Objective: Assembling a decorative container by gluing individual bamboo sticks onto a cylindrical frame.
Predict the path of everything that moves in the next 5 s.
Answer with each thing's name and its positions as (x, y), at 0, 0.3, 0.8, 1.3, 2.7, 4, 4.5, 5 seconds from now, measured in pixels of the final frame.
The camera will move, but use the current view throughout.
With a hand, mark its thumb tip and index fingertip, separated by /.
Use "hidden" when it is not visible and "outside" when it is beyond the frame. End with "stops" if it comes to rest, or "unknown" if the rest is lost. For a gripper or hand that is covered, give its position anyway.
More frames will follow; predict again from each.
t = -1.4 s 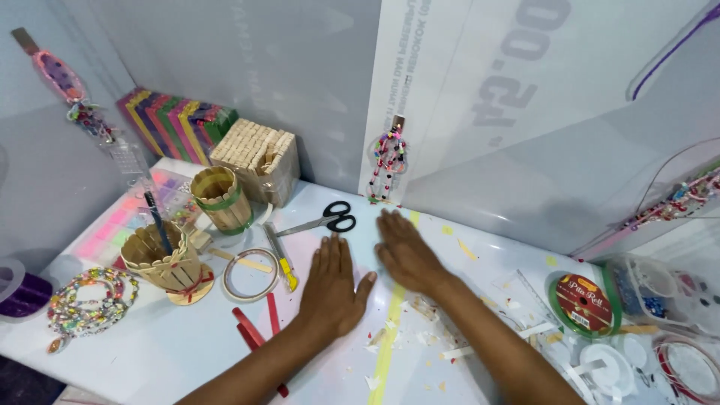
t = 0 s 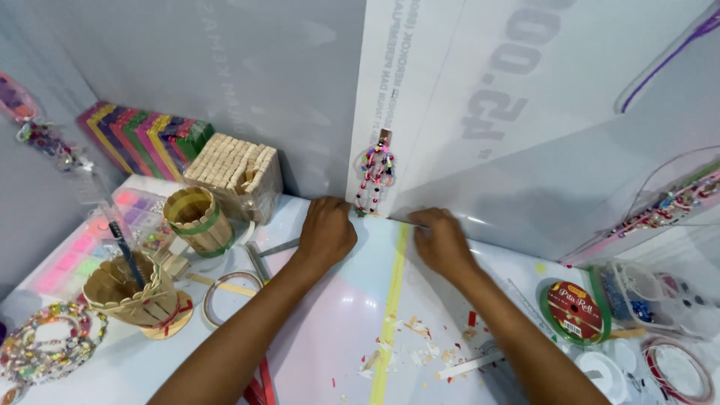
black-handled scissors: (295, 243) (311, 237) (332, 250) (424, 222) (405, 224) (392, 217) (393, 217) (397, 221)
small green scrap: (361, 214) (361, 214) (361, 214) (361, 214) (354, 249) (350, 254) stops
left hand: (343, 219)/(348, 210) (301, 236)/(294, 230) (309, 257)/(311, 252) (339, 217)/(345, 206) (346, 247)/(361, 244) (339, 210)/(342, 211) (341, 213)/(342, 212) (347, 217)/(355, 216)
right hand: (419, 232)/(408, 220) (419, 247)/(408, 239) (339, 260)/(333, 234) (440, 225)/(432, 221) (420, 231)/(414, 228) (405, 222)/(399, 212) (406, 223)/(400, 215) (410, 228)/(403, 221)

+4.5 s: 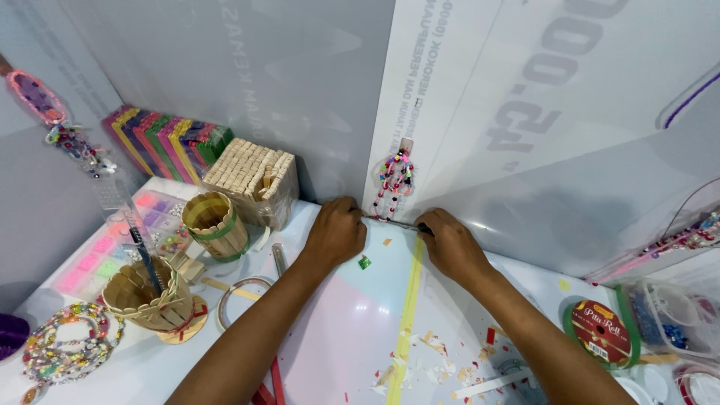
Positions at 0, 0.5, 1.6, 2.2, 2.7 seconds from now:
black-handled scissors: (411, 226) (415, 231) (413, 228) (468, 253) (471, 246)
left hand: (358, 220)/(358, 219) (364, 225)/(372, 224) (364, 222)/(370, 217) (387, 266)/(384, 235) (439, 300)/(428, 254)
right hand: (425, 233)/(418, 224) (429, 238)/(422, 231) (427, 235)/(422, 230) (484, 261)/(477, 254) (485, 256)/(481, 254)

